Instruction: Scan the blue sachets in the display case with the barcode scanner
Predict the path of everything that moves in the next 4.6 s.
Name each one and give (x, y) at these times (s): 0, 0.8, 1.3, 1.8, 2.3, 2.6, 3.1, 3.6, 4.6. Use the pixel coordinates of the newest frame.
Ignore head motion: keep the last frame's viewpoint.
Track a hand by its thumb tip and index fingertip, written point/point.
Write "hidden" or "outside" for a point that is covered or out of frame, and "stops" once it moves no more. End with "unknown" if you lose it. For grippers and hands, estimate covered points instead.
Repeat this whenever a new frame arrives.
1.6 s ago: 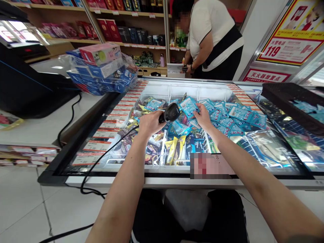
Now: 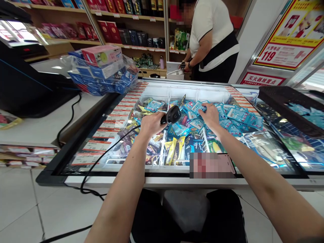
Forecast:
black barcode scanner: (172, 115) (170, 112) (167, 111) (156, 109) (149, 114) (149, 113) (151, 114) (163, 120) (167, 121)
blue sachet: (198, 108) (205, 107) (205, 107) (205, 107) (205, 107) (205, 107) (205, 107) hidden hidden
blue sachet: hidden hidden hidden (178, 127) (174, 123) (176, 120) (171, 120) (187, 112) (186, 114)
left hand: (166, 123)/(165, 117) (165, 120)/(164, 114) (162, 119)/(160, 113) (153, 118)/(149, 112) (146, 123)/(143, 116) (145, 122)/(143, 115) (146, 123)/(144, 116) (156, 128)/(157, 120) (159, 129)/(160, 122)
right hand: (200, 109)/(202, 105) (200, 112)/(202, 110) (187, 121)/(186, 120) (184, 122)/(183, 121) (167, 126)/(173, 119) (172, 122)/(176, 118) (173, 124)/(178, 115) (192, 115)/(196, 112) (191, 117)/(195, 115)

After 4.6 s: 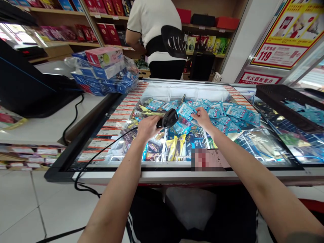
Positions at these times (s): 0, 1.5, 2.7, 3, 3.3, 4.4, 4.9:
black barcode scanner: (169, 119) (157, 111) (159, 113) (159, 112) (159, 112) (165, 116) (166, 116)
left hand: (162, 126)/(163, 119) (153, 120)/(150, 114) (154, 121)/(153, 115) (155, 121)/(152, 115) (155, 121)/(153, 115) (159, 124)/(159, 117) (160, 124)/(159, 117)
right hand: (191, 114)/(196, 112) (176, 117)/(180, 114) (181, 123)/(184, 112) (176, 120)/(184, 116) (176, 123)/(181, 115) unknown

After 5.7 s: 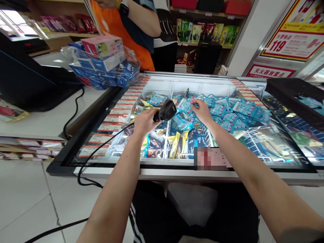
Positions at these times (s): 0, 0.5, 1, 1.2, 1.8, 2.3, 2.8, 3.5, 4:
black barcode scanner: (167, 111) (153, 105) (142, 102) (135, 100) (159, 107) (173, 114) (174, 114) (149, 105) (137, 103)
blue sachet: (157, 122) (157, 122) (157, 122) (157, 122) (187, 104) (192, 105) (191, 105) stops
left hand: (160, 119)/(159, 112) (150, 116)/(146, 108) (141, 111)/(136, 107) (137, 110)/(131, 106) (155, 117)/(152, 110) (165, 122)/(166, 115) (165, 122)/(166, 114) (146, 114)/(143, 108) (135, 112)/(131, 107)
right hand: (192, 106)/(190, 103) (185, 110)/(187, 108) (162, 121)/(167, 117) (160, 126)/(166, 116) (193, 107)/(196, 103) (197, 108)/(201, 105) (197, 109)/(200, 105) (199, 106)/(200, 103) (166, 113)/(163, 106)

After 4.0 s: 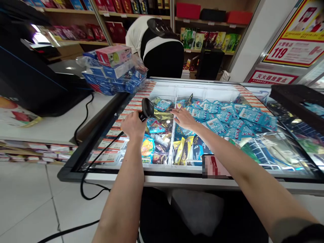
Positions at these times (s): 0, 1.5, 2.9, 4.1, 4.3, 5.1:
black barcode scanner: (147, 109) (156, 114) (208, 118) (212, 129) (218, 131) (251, 148)
blue sachet: (163, 105) (175, 112) (214, 111) (211, 111) (213, 110) (221, 115)
left hand: (145, 118)/(140, 113) (155, 121)/(150, 116) (192, 125)/(192, 118) (195, 135)/(197, 126) (200, 138)/(203, 127) (226, 126)/(213, 110)
right hand: (174, 119)/(170, 112) (177, 118)/(182, 113) (221, 113)/(219, 108) (218, 113)/(217, 108) (221, 112)/(220, 105) (223, 122)/(223, 112)

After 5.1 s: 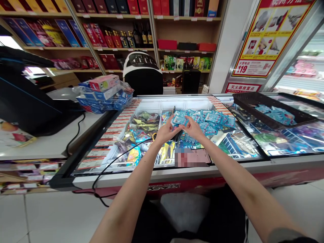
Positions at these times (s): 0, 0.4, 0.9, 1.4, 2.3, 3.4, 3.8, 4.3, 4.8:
black barcode scanner: (176, 136) (176, 136) (176, 136) (177, 134) (197, 117) (201, 114) (201, 114) (194, 108) (192, 114)
blue sachet: hidden hidden hidden hidden hidden (187, 124) (186, 126) (176, 119) (176, 120)
left hand: (181, 126)/(175, 117) (154, 119)/(165, 141) (159, 117)/(165, 135) (168, 143)/(167, 135) (190, 135)/(187, 121) (195, 138)/(188, 132) (185, 132)/(185, 130) (171, 119)/(172, 116) (171, 119)/(172, 117)
right hand: (182, 124)/(184, 118) (208, 112)/(199, 135) (201, 114)/(198, 131) (193, 119)/(190, 136) (189, 122)/(186, 120) (202, 120)/(202, 121) (203, 118)/(201, 120) (195, 117)/(197, 118) (196, 122)/(196, 117)

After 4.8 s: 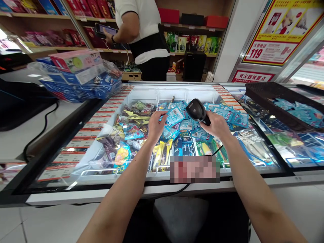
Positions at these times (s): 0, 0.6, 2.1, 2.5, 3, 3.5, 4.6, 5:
black barcode scanner: (197, 111) (193, 115) (188, 121) (186, 117) (184, 119) (183, 120) stops
blue sachet: (174, 117) (173, 117) (172, 119) (171, 119) (170, 118) (169, 119) (168, 116) (165, 114)
left hand: (167, 116)/(168, 113) (166, 115)/(168, 113) (167, 116)/(169, 114) (166, 116)/(168, 113) (165, 115)/(167, 113) (164, 116)/(167, 113) (162, 115)/(164, 113) (158, 114)/(160, 111)
right hand: (201, 122)/(201, 115) (198, 126)/(197, 120) (194, 131)/(195, 128) (192, 127)/(193, 122) (194, 127)/(190, 118) (189, 126)/(190, 120) stops

